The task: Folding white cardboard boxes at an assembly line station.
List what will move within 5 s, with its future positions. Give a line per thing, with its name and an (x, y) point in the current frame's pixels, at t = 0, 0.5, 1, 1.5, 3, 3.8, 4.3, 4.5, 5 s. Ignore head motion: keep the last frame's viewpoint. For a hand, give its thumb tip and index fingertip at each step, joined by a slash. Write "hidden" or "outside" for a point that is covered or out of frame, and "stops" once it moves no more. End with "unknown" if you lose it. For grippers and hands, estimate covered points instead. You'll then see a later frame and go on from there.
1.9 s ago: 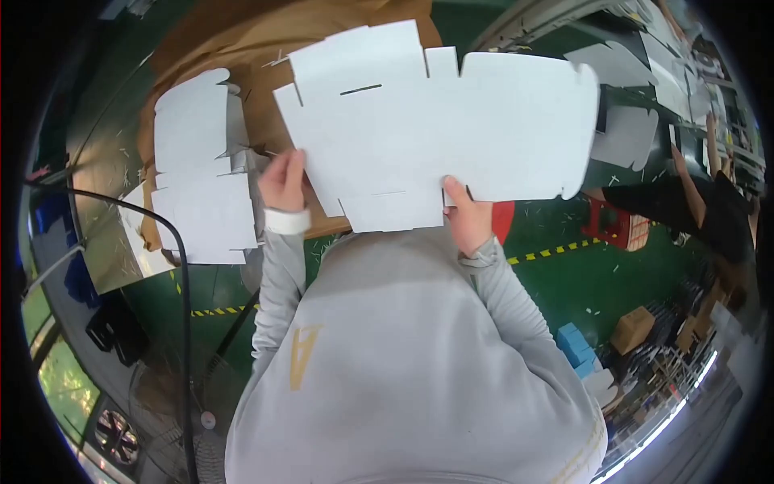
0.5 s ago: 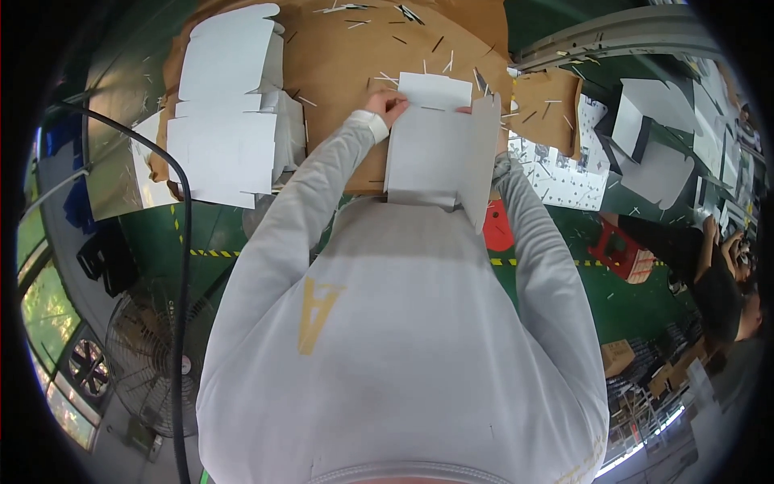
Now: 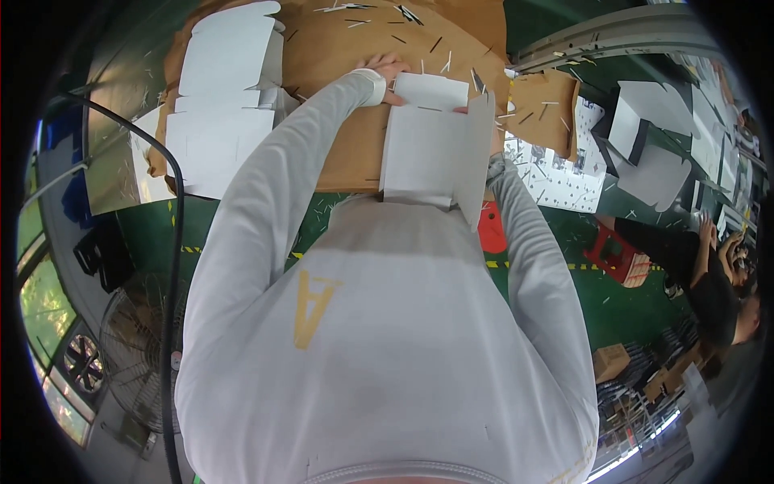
white cardboard box: (435, 145) (435, 153) (437, 157) (438, 157) (394, 129) (419, 142) (417, 146) (417, 146) (404, 155)
left hand: (396, 100)/(408, 69) (394, 111)/(422, 101) (418, 115)/(423, 106) (400, 110)/(402, 102) (288, 146)/(296, 136) (383, 122)/(392, 95) (390, 114)/(406, 108) (393, 116)/(408, 119) (387, 98)/(398, 105)
right hand: (475, 110)/(457, 115) (478, 120)/(467, 117) (462, 131)/(461, 124) (467, 123)/(462, 119) (442, 175)/(451, 177) (459, 138)/(458, 125) (460, 136)/(462, 134) (457, 137)/(459, 132) (449, 141)/(432, 117)

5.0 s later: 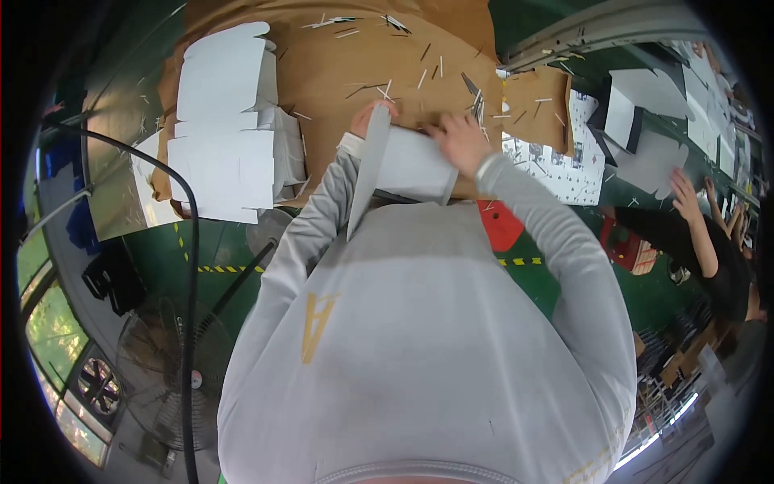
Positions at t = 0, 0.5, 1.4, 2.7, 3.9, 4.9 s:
white cardboard box: (405, 163) (410, 161) (409, 168) (663, 140) stops
white cardboard box: (224, 125) (224, 125) (224, 125) (219, 123) (450, 136) (443, 148)
left hand: (384, 107)/(395, 113) (373, 112)/(376, 122) (367, 116)/(367, 117) (302, 157)/(253, 145) (396, 144)/(390, 128) (406, 115)/(414, 81)
right hand: (448, 145)/(430, 123) (426, 144)/(426, 134) (415, 132)/(413, 122) (465, 134)/(463, 127) (476, 176)/(478, 161) (474, 124)/(465, 118)

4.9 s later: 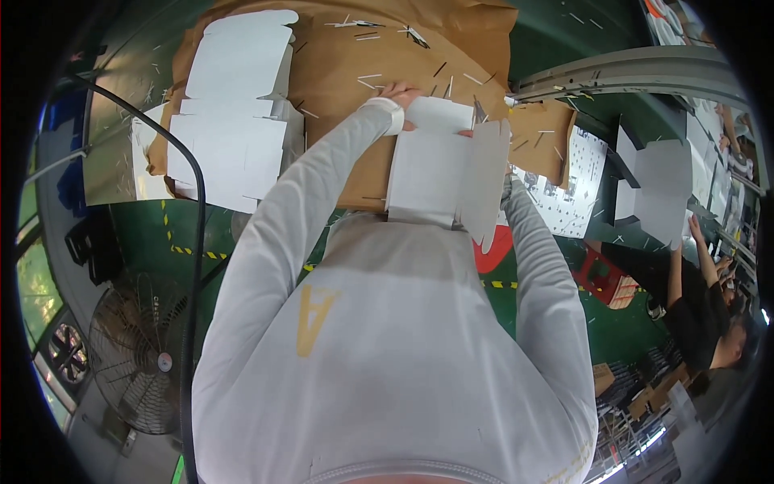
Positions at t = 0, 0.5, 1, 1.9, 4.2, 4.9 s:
white cardboard box: (441, 167) (441, 179) (431, 181) (409, 181) (396, 184) (389, 184)
left hand: (409, 129)/(422, 96) (419, 146)/(415, 137) (423, 138)/(420, 135) (335, 187)/(339, 187) (381, 127)/(383, 136) (380, 122)/(373, 138)
right hand: (474, 146)/(465, 139) (472, 149)/(470, 137) (456, 147)/(454, 138) (440, 212)/(444, 228) (426, 174)/(424, 151) (400, 151)/(405, 148)

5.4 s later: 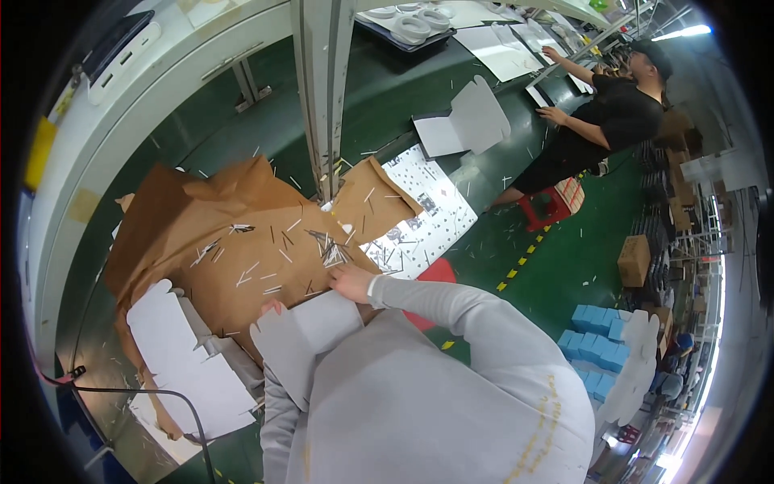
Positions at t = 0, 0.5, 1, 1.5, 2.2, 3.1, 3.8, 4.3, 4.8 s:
white cardboard box: (308, 333) (468, 139) (484, 152) stops
white cardboard box: (187, 361) (187, 361) (220, 301) (314, 285) (326, 294) (329, 301) (334, 299) (337, 302) (328, 312)
left hand: (280, 311)/(280, 305) (245, 382)/(214, 387) (256, 393)/(229, 404) (274, 354)/(266, 345) (298, 303)/(298, 298) (296, 301)/(292, 291) (286, 291)/(286, 276) (306, 282)/(305, 277) (282, 309)/(280, 298)
right hand: (340, 289)/(337, 285) (428, 212)/(429, 204) (266, 334)/(266, 337) (362, 286)/(358, 283) (337, 259)/(333, 259) (325, 253)/(321, 265) (326, 254)/(321, 261) (328, 256)/(321, 257) (313, 272)/(311, 269)

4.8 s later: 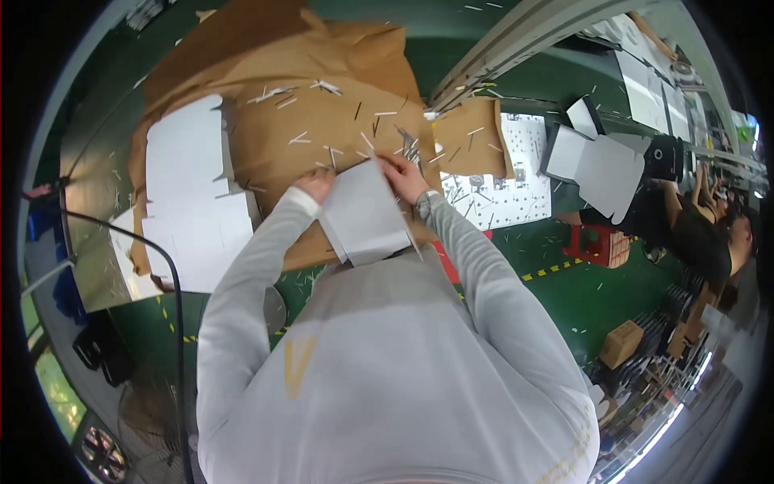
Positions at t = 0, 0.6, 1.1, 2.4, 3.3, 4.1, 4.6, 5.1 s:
white cardboard box: (369, 212) (348, 164) (359, 207) (381, 217) (358, 227) (548, 137) (537, 118) (537, 118)
white cardboard box: (193, 196) (193, 196) (193, 196) (193, 196) (193, 196) (189, 198) (273, 184) (381, 181)
left hand: (324, 184)/(329, 172) (278, 233)/(276, 222) (335, 175)/(338, 168) (341, 172)/(348, 167) (322, 164)/(328, 176) (265, 221)/(215, 209) (286, 251)/(258, 238) (322, 203)/(307, 175)
right hand: (382, 166)/(379, 162) (400, 184)/(409, 180) (409, 195)/(406, 171) (400, 194)/(385, 167) (370, 193)/(369, 186) (549, 188)/(560, 184) (317, 206)/(319, 190) (409, 211)/(412, 208)

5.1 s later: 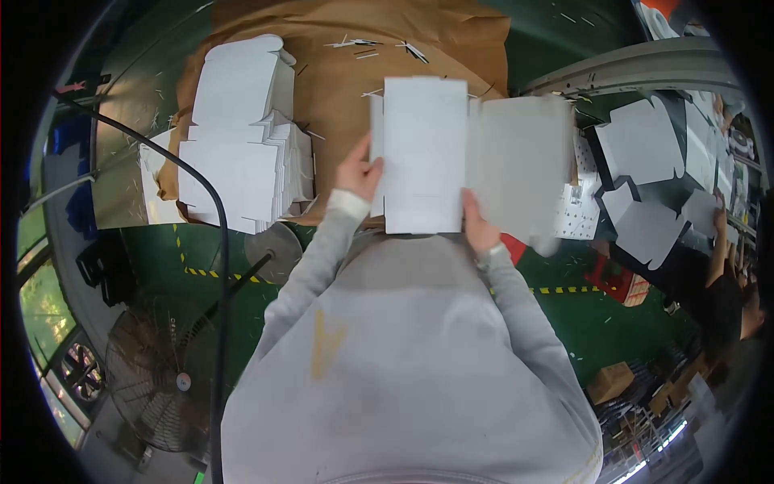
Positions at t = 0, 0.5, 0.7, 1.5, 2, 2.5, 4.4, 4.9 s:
white cardboard box: (453, 160) (463, 168) (455, 168) (446, 178) (444, 191) (441, 188) (418, 188) (417, 187)
left hand: (381, 167)/(371, 136) (396, 142)/(396, 125) (394, 141)/(395, 118) (413, 133)/(412, 108) (428, 159)/(425, 149) (418, 148)/(429, 137) (404, 152)/(411, 149) (406, 146)/(413, 144)
right hand: (466, 196)/(469, 194) (491, 210)/(492, 198) (492, 205)/(488, 196) (473, 153)/(463, 148) (480, 146)/(482, 138) (479, 140)/(477, 139) (463, 168)/(464, 164) (458, 172)/(451, 142)

